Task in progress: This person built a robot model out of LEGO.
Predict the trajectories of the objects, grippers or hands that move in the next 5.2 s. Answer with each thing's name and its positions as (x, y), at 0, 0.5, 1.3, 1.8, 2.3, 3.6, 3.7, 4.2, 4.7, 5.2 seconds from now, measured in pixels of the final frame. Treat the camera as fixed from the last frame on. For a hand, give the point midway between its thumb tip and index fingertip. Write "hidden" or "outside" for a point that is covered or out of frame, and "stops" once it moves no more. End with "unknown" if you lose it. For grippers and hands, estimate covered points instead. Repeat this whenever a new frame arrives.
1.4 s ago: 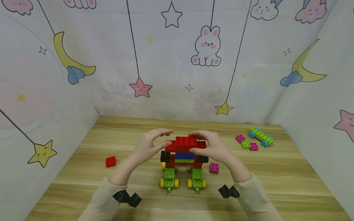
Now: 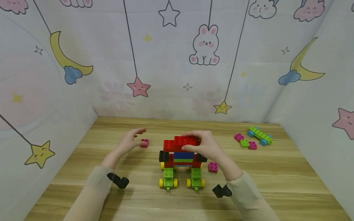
pink 2x2 brick: (144, 143) (144, 143) (145, 143) (144, 143) (147, 138) (158, 137) (159, 137) (163, 142) stops
left hand: (144, 134) (146, 138) (146, 141) (146, 142) (148, 137) (161, 138) (162, 138) (165, 142) stops

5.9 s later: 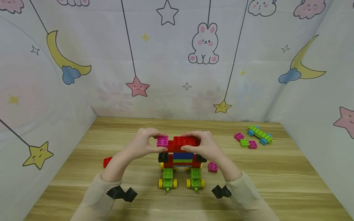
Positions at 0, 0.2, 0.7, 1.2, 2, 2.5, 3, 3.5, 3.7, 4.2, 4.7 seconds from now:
right hand: (178, 142) (178, 142) (178, 142) (178, 142) (178, 141) (187, 134) (205, 137) (208, 152) (207, 156) (207, 164) (207, 167)

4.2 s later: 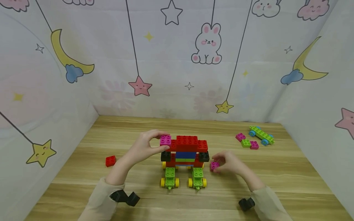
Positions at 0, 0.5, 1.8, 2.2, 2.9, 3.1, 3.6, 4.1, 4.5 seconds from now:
pink 2x2 brick: (215, 166) (215, 166) (211, 127) (195, 125) (176, 130) (175, 132) (169, 133) (160, 133) (159, 134)
left hand: (167, 141) (167, 141) (171, 133) (175, 130) (172, 131) (171, 132) (166, 134) (158, 134) (157, 132)
right hand: (209, 163) (209, 166) (205, 128) (190, 125) (173, 131) (172, 131) (167, 132) (164, 139) (164, 141)

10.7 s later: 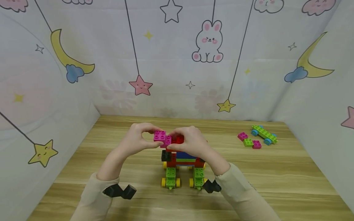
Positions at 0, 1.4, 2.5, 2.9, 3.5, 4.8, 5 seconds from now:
left hand: (160, 137) (163, 139) (164, 136) (167, 133) (185, 130) (195, 141) (195, 141)
right hand: (165, 141) (165, 141) (167, 134) (175, 126) (211, 114) (253, 133) (255, 137)

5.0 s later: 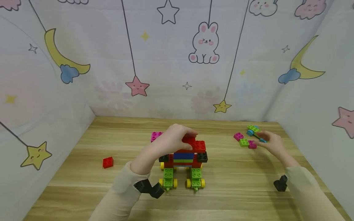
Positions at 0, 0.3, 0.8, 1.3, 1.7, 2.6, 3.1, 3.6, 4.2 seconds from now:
pink 2x2 brick: (252, 144) (252, 144) (252, 144) (253, 144) (255, 144) (230, 128) (216, 134) (209, 141) (208, 142)
right hand: (250, 137) (248, 141) (245, 143) (246, 144) (249, 143) (225, 128) (210, 134) (203, 139) (202, 141)

